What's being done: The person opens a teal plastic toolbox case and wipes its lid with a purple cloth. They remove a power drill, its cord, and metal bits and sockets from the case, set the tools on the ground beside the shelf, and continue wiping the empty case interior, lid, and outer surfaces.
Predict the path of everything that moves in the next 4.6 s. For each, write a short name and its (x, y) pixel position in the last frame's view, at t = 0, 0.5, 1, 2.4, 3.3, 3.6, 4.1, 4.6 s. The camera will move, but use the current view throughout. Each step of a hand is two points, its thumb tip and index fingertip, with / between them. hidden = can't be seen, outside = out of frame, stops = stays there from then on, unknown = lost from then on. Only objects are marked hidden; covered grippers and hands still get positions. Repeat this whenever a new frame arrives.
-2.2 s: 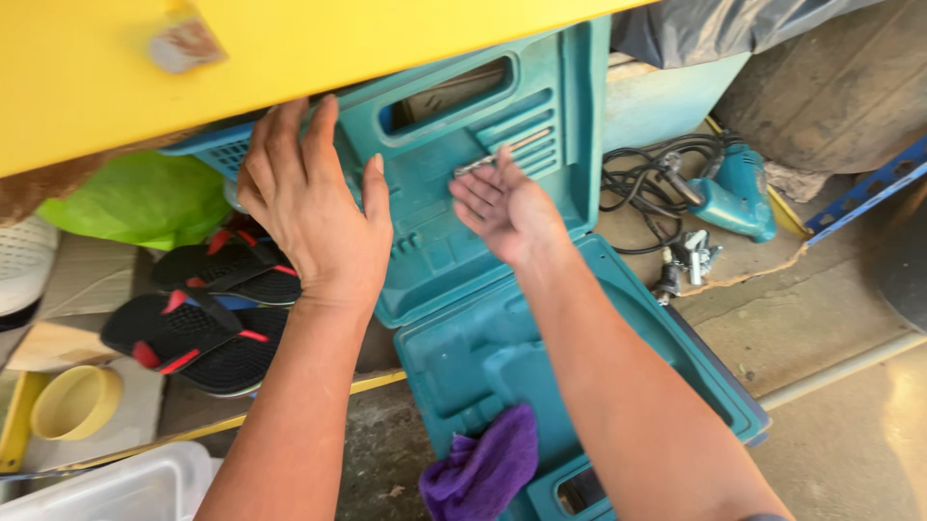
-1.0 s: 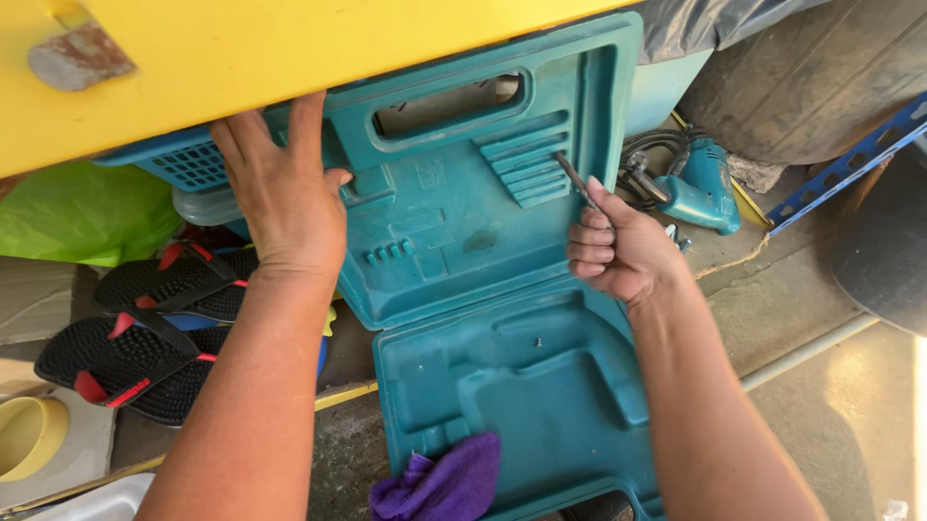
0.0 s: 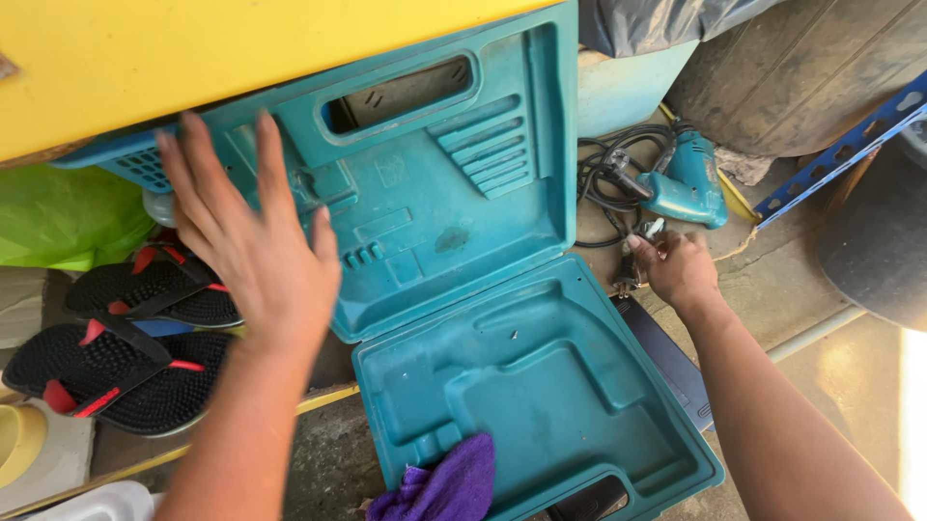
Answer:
purple cloth: (440, 483) (440, 483) (440, 483) (430, 520) (411, 418) (495, 348) (403, 375) (554, 300)
left hand: (327, 212)/(265, 131) (457, 388)/(443, 352) (453, 399)/(439, 366) (441, 468)/(424, 461) (345, 392)/(399, 381) (360, 395)/(364, 384) (360, 392)/(374, 383) (361, 394)/(342, 369)
right hand: (632, 239)/(657, 241) (509, 326)/(512, 319) (503, 325)/(513, 319) (580, 283)/(560, 318) (375, 442)/(371, 400) (481, 351)/(494, 314) (384, 402)/(384, 384) (530, 282)/(539, 265)

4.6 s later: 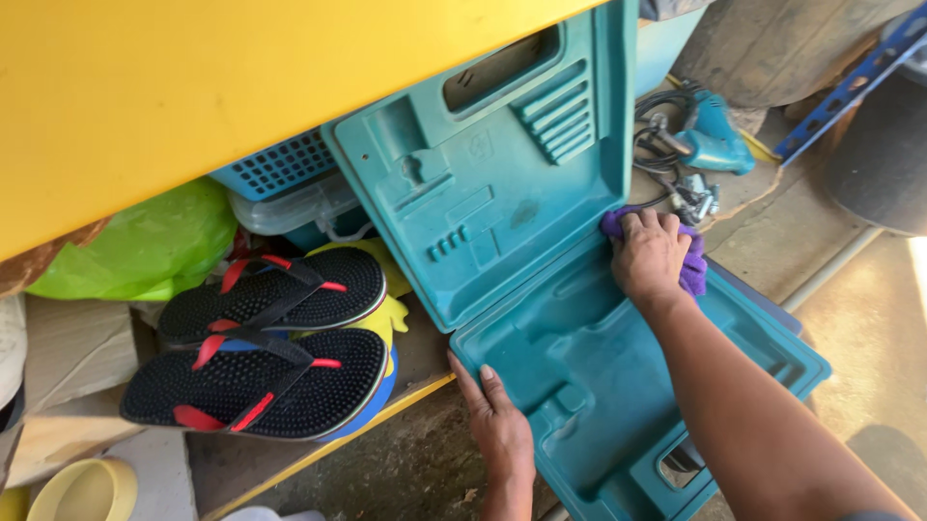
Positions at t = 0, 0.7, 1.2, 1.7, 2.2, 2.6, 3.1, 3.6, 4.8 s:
teal plastic tool case: (539, 272) (551, 262) (548, 266) (543, 257) (540, 253) (546, 258) (543, 253) (543, 248) (541, 242)
purple cloth: (659, 246) (578, 297) (519, 339) (653, 357) (524, 341) (634, 377) (637, 409) (593, 394) (586, 491)
left hand: (485, 366)/(450, 349) (472, 363)/(455, 343) (441, 373)/(454, 340) (438, 386)/(464, 354) (458, 377)/(479, 346) (462, 370)/(463, 342) (469, 385)/(499, 380) (473, 378)/(507, 367) (461, 360)/(494, 354)
right hand: (613, 239)/(621, 221) (547, 310)/(536, 294) (529, 359)/(515, 344) (644, 312)/(639, 322) (482, 372)/(468, 335) (701, 358)/(677, 341) (618, 403)/(609, 392) (573, 429)/(567, 406) (617, 502)/(605, 484)

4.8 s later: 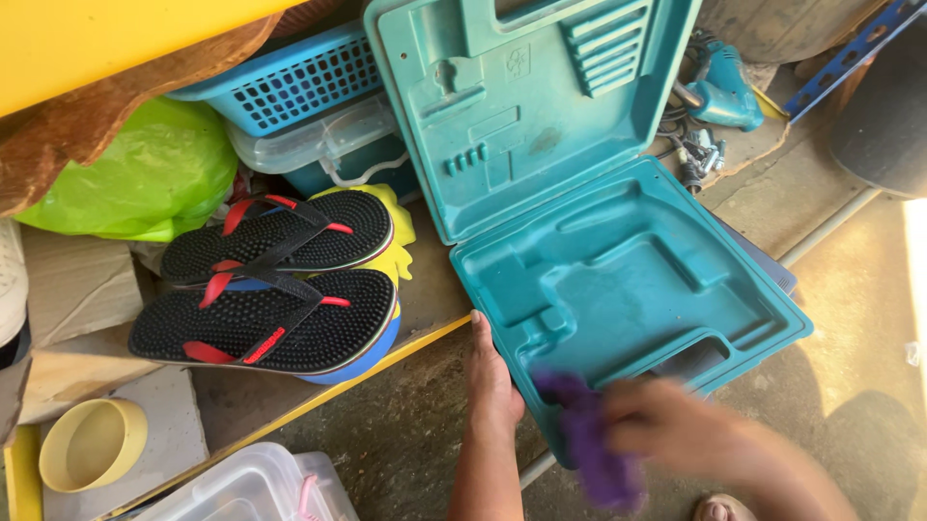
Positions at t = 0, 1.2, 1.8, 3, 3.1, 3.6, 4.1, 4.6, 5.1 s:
purple cloth: (591, 434) (678, 382) (595, 387) (566, 381) (559, 367) (567, 387) (575, 372) (778, 304) (585, 350)
left hand: (469, 312)/(500, 309) (491, 315)/(489, 311) (495, 313)/(494, 309) (480, 307)/(510, 308) (480, 309)/(513, 310) (477, 307)/(508, 308) (480, 308)/(492, 304) (485, 303)/(493, 306) (475, 306)/(488, 311)
right hand: (621, 443)/(609, 428) (689, 389)/(707, 392) (621, 427)/(609, 409) (569, 452)/(553, 443) (561, 423)/(536, 411) (576, 472)/(555, 457) (568, 465)/(565, 423) (809, 284)/(764, 283) (515, 394)/(520, 356)

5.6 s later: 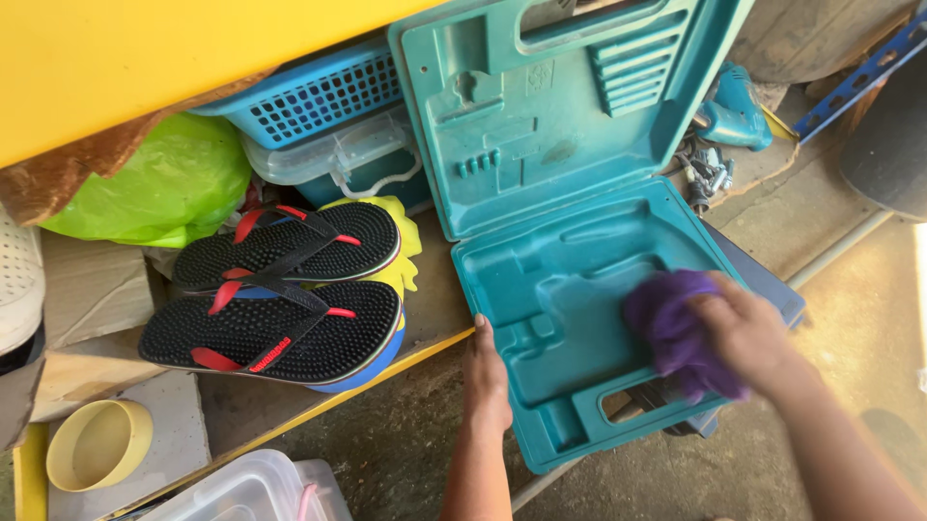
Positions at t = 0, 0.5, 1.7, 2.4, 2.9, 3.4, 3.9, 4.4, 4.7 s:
purple cloth: (684, 330) (513, 273) (558, 256) (539, 266) (544, 265) (701, 286) (633, 250) (634, 277) (638, 242)
left hand: (479, 317)/(483, 324) (491, 326)/(494, 336) (499, 326)/(503, 338) (495, 325)/(500, 338) (492, 325)/(497, 335) (489, 318)/(493, 322) (500, 325)/(495, 329) stops
right hand: (694, 303)/(687, 289) (477, 297)/(463, 259) (509, 268)/(496, 256) (481, 270)/(468, 257) (495, 284)/(485, 276) (709, 244)/(706, 227) (588, 286)/(584, 242) (580, 273)/(591, 260) (602, 290)/(611, 247)

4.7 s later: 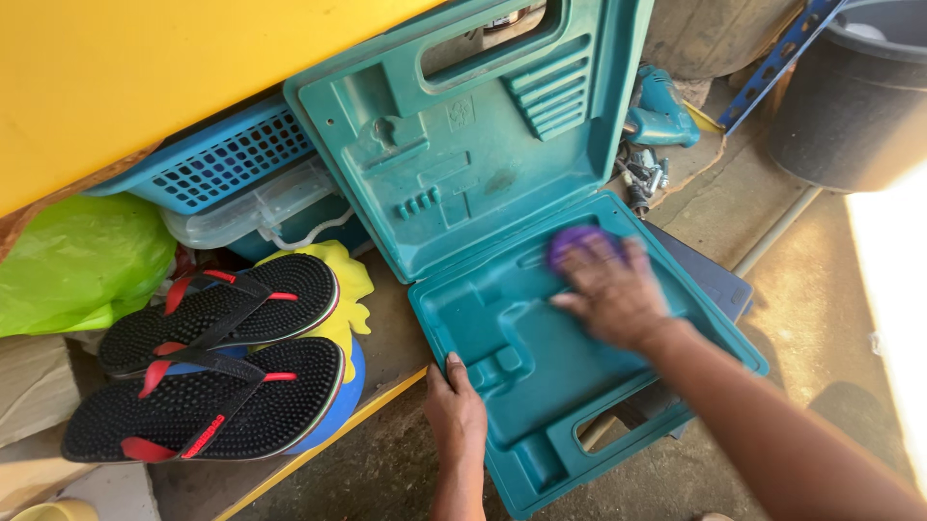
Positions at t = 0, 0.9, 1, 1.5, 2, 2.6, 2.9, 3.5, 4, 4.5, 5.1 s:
purple cloth: (584, 253) (635, 319) (635, 313) (710, 369) (574, 389) (569, 403) (646, 379) (595, 422) (610, 439) (632, 446) (655, 416)
left hand: (454, 355)/(459, 362) (458, 356)/(460, 358) (456, 356)/(463, 362) (454, 352)/(460, 357) (447, 351)/(443, 344) (447, 345)/(445, 348) (447, 348)/(441, 348) (447, 348)/(445, 346) (459, 357)/(450, 359) (457, 358)/(460, 361) (452, 353)/(452, 357)
right hand: (556, 306)/(560, 261) (603, 347)/(594, 317) (604, 323)/(598, 288) (654, 388)/(657, 338) (517, 427)/(506, 390) (484, 478)/(507, 443) (618, 377)/(619, 358) (567, 494)/(550, 468) (601, 509)/(572, 486) (641, 478)/(627, 462) (679, 441)/(673, 452)

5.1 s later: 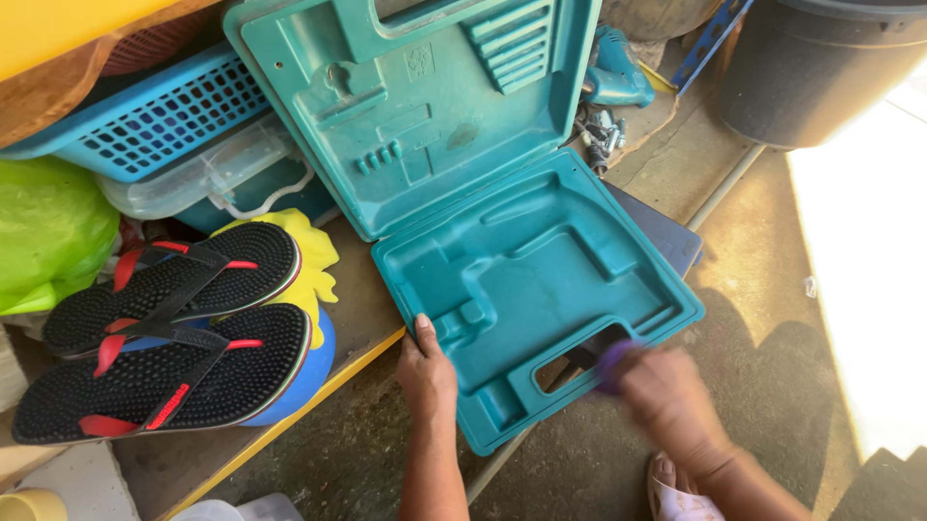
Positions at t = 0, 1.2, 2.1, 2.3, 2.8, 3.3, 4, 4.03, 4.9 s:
teal plastic tool case: (468, 195) (477, 193) (484, 219) (484, 221) stops
purple cloth: (620, 366) (554, 231) (625, 246) (573, 238) (543, 233) (446, 258) (531, 220) (548, 212) (581, 206)
left hand: (425, 320)/(425, 326) (620, 376)/(579, 376) (625, 438)/(587, 426) (623, 443)/(593, 423) (614, 454)/(589, 432) (616, 447)/(592, 420) (618, 427)/(595, 404) (619, 432)/(595, 409) (615, 441)/(590, 422)
right hand: (642, 387)/(637, 398) (546, 271)/(560, 214) (629, 230)/(618, 230) (532, 236)/(538, 208) (521, 242)/(517, 229) (399, 303)/(379, 279) (518, 248)/(518, 224) (528, 245)/(529, 218) (567, 240)/(558, 213)

